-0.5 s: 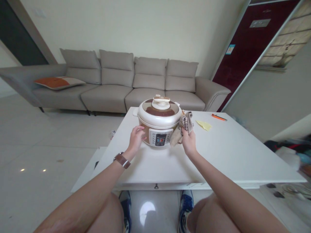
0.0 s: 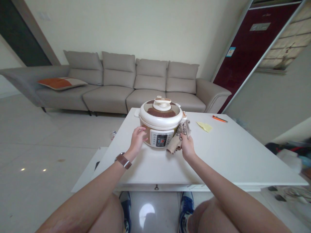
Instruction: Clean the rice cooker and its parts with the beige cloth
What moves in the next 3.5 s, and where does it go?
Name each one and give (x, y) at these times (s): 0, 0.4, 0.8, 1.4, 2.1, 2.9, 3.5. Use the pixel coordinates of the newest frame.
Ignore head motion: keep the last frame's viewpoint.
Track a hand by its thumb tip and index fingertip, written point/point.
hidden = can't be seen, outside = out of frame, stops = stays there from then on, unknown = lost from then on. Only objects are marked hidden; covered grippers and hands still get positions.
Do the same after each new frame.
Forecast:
beige patterned cloth: (179, 136) (178, 136) (173, 145) (175, 132) (159, 134) (158, 144) (155, 139)
left hand: (145, 133)/(146, 130) (145, 133)/(146, 131) (146, 133)/(146, 131) (146, 134)/(146, 131) (139, 130)/(140, 130) stops
right hand: (181, 133)/(180, 132) (178, 136)/(176, 134) (178, 138)/(177, 136) (173, 147)/(168, 134) (155, 149)/(148, 144) (161, 155)/(153, 153) (158, 150)/(150, 147)

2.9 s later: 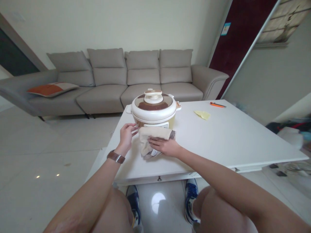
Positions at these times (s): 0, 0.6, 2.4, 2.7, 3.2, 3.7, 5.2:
beige patterned cloth: (155, 138) (150, 133) (152, 141) (153, 124) (165, 104) (160, 98) (159, 99)
left hand: (134, 128)/(134, 126) (133, 127)/(134, 125) (134, 127)/(133, 126) (130, 127)/(130, 126) (136, 126)/(136, 125) (140, 128)/(139, 126) (142, 128)/(140, 127)
right hand: (159, 148)/(151, 147) (155, 144)/(147, 142) (158, 146)/(150, 146) (162, 135)/(151, 128) (166, 116)/(160, 110) (166, 102)/(165, 100) (166, 104)/(164, 102)

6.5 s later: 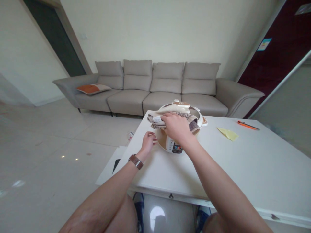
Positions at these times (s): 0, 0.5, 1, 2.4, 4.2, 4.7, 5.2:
beige patterned cloth: (171, 115) (188, 118) (185, 115) (161, 140) (209, 129) hidden hidden
left hand: (156, 137)/(154, 134) (152, 138)/(151, 135) (154, 138)/(153, 135) (140, 134)/(138, 132) (159, 135)/(159, 129) (162, 135)/(159, 123) (162, 137)/(159, 124)
right hand: (166, 124)/(162, 122) (195, 121)/(192, 119) (196, 121)/(195, 118) (157, 151)/(157, 149) (203, 132)/(203, 128) unknown

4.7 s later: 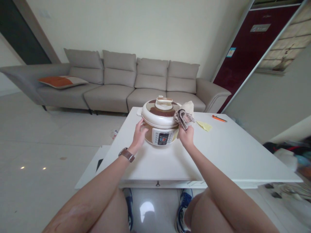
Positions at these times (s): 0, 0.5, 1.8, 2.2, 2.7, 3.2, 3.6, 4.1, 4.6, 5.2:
beige patterned cloth: hidden hidden (181, 117) (182, 133) (183, 133) (177, 140) (163, 144) (169, 146) (179, 140) (184, 132)

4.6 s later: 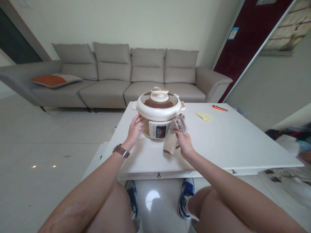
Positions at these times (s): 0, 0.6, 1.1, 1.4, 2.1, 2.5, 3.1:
beige patterned cloth: (174, 132) (180, 123) (183, 118) (178, 126) (186, 146) (195, 147) (190, 149)
left hand: (143, 124)/(141, 113) (143, 124)/(142, 114) (145, 124)/(142, 113) (150, 126)/(142, 113) (149, 128)/(142, 120) unknown
right hand: (176, 130)/(174, 129) (179, 124)/(177, 124) (181, 119)/(181, 120) (176, 126)/(175, 128) (187, 137)/(185, 137) (198, 139)/(197, 139) (185, 108)/(185, 109)

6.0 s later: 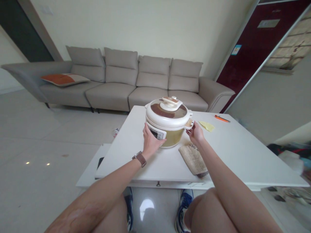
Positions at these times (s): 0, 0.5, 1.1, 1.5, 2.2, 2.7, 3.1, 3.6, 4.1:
white and gold rice cooker: (167, 122) (166, 123) (160, 124) (160, 122) (162, 120) stops
beige patterned cloth: (193, 159) (193, 159) (193, 159) (193, 159) (197, 157) (196, 160) (192, 157) (177, 153) (140, 129)
left hand: (165, 139)/(146, 122) (163, 139)/(145, 120) (148, 136)/(140, 115) (146, 130)/(138, 117) (144, 133)/(140, 123) (147, 132)/(142, 128) (162, 140)/(162, 142) (162, 140)/(174, 143) (123, 120)/(131, 119)
right hand: (193, 121)/(191, 122) (190, 120)/(191, 124) (181, 127)/(178, 131) (175, 126)/(173, 129) (201, 142)/(203, 144) (198, 151)/(197, 151) (200, 151)/(194, 144) (187, 139)/(183, 135) (184, 137)/(182, 134)

